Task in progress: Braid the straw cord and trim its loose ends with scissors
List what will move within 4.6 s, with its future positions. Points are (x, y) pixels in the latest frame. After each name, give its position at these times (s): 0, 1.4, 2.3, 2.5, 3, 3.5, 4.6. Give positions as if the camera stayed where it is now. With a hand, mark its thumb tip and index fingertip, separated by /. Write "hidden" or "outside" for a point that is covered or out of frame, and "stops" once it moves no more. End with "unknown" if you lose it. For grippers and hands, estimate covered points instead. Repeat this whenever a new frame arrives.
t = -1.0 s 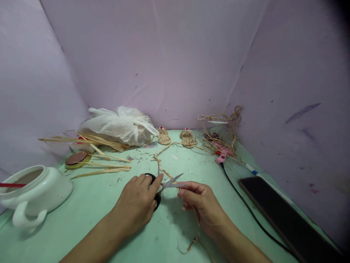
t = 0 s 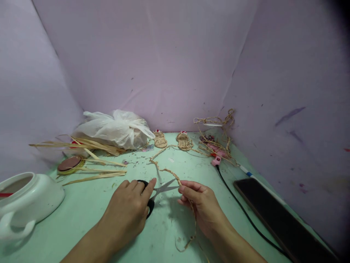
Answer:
black-handled scissors: (156, 191) (149, 183) (159, 197) (159, 198) (158, 199) (149, 188) (159, 202)
braided straw cord: (180, 184) (178, 186) (171, 189) (169, 187) (173, 188) (172, 195) (167, 191)
left hand: (141, 203)/(155, 181) (147, 193)/(152, 186) (148, 214)/(157, 187) (148, 216)/(158, 188) (144, 215)/(159, 207) (142, 200)/(151, 194) (148, 218)/(156, 190)
right hand: (178, 187)/(180, 184) (178, 189)/(177, 181) (175, 193)/(186, 188) (176, 193)/(190, 189) (177, 193)/(191, 195) (170, 197)/(171, 190) (169, 192)/(168, 194)

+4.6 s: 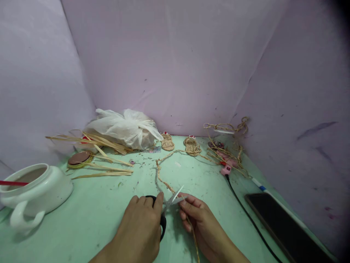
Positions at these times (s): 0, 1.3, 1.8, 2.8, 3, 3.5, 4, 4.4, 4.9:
black-handled scissors: (166, 205) (170, 205) (168, 202) (168, 206) (162, 191) (164, 196) (165, 203) stops
braided straw cord: (176, 196) (185, 200) (183, 202) (179, 189) (183, 197) (180, 197) (177, 194) stops
left hand: (154, 221)/(163, 193) (162, 222)/(170, 196) (159, 218)/(167, 190) (158, 218)/(170, 200) (154, 205)/(165, 192) (152, 214)/(164, 193) (155, 218)/(165, 193) (154, 220)/(166, 193) (151, 218)/(167, 197)
right hand: (179, 197)/(177, 199) (182, 197)/(183, 196) (180, 203)/(182, 200) (181, 199)/(182, 196) (183, 196)/(184, 194) (181, 201)/(182, 205) (180, 204)/(180, 200) (179, 206)/(178, 201) (180, 206)/(182, 204)

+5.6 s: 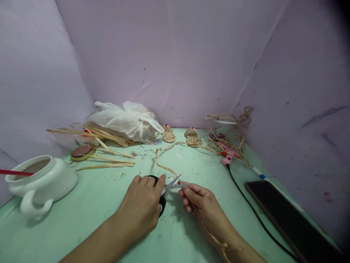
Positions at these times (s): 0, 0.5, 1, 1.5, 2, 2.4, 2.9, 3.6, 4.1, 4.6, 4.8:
black-handled scissors: (166, 188) (166, 189) (166, 192) (162, 181) (166, 192) (165, 193) (151, 168) (145, 170) (131, 167) (134, 166) (134, 167)
braided straw cord: (179, 181) (176, 181) (178, 182) (182, 186) (178, 183) (178, 182) (184, 186) (163, 198) (174, 197) (181, 192) (184, 188)
left hand: (157, 202)/(166, 179) (153, 203)/(165, 180) (152, 206)/(168, 186) (151, 195)/(163, 177) (155, 206)/(164, 182) (148, 207)/(165, 183) (151, 179)/(155, 171) (156, 175)/(152, 170) (129, 177)/(129, 171) (132, 163)/(130, 159) (172, 201)/(162, 212)
right hand: (182, 188)/(179, 186) (179, 191)/(177, 197) (181, 192)/(179, 199) (180, 190)/(181, 186) (180, 192)/(179, 191) (180, 194)/(179, 198) (183, 188)/(182, 184) (162, 222)/(164, 224) (170, 209)/(171, 204) (179, 196)/(181, 191) (183, 192)/(184, 187)

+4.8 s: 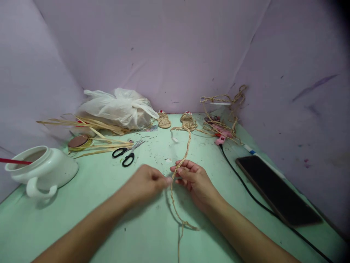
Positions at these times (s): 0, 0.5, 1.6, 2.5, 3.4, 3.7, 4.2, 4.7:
braided straw cord: (178, 166) (180, 168) (187, 170) (186, 172) (179, 177) (177, 177) (182, 180) (180, 175)
left hand: (167, 178)/(158, 187) (178, 186)/(174, 197) (179, 198)/(178, 202) (186, 212)/(180, 223) (182, 209)/(168, 220) (180, 195)/(177, 205) (185, 201)/(181, 212) (179, 192)/(173, 191)
right hand: (176, 169)/(178, 165) (183, 158)/(179, 164) (189, 156)/(188, 160) (185, 159)/(184, 161) (176, 164)/(175, 168) (177, 163)/(176, 165) (177, 171)/(175, 169) (182, 164)/(179, 163)

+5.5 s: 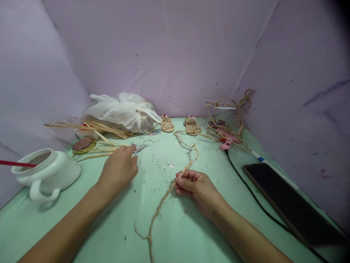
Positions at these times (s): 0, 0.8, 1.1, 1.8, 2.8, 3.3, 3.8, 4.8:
black-handled scissors: (136, 152) (143, 155) (159, 168) (169, 183) (169, 183) (166, 176) (169, 181) (140, 164)
braided straw cord: (176, 182) (176, 176) (179, 171) (186, 166) (184, 168) (178, 175) (180, 173) (177, 175)
left hand: (136, 157)/(137, 152) (137, 161)/(141, 150) (166, 179)/(164, 172) (164, 197)/(171, 179) (163, 196)/(177, 189) (172, 190)/(168, 179) (172, 194)/(170, 186) (142, 164)/(141, 167)
right hand: (176, 179)/(178, 178) (178, 171)/(180, 173) (184, 167)/(186, 168) (184, 169)/(187, 170) (186, 168)/(188, 170) (173, 182)/(174, 182) (176, 174)/(174, 180) (176, 176)/(175, 181)

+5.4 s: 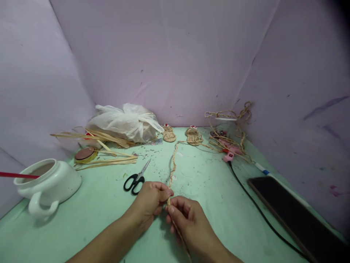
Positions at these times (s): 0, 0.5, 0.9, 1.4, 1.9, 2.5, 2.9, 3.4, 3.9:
black-handled scissors: (137, 178) (137, 178) (137, 178) (137, 178) (137, 178) (137, 178) (137, 178) (142, 178) (139, 164)
braided straw cord: (170, 191) (170, 199) (176, 194) (180, 193) (183, 187) (186, 195) (175, 193) (177, 185) (180, 186)
left hand: (171, 195)/(170, 196) (175, 196)/(170, 201) (178, 202)/(173, 208) (187, 201)/(180, 208) (183, 217)/(180, 221) (187, 230)/(188, 235) (174, 193)/(175, 200) (134, 185)/(137, 182) (133, 176)/(141, 166)
right hand: (166, 204)/(168, 216) (170, 217)/(172, 230) (177, 186)/(178, 192) (177, 184)/(185, 192) (181, 178)/(185, 187) (184, 177)/(188, 185) (173, 197)/(172, 195) (176, 192)/(175, 188) (179, 192)/(177, 182)

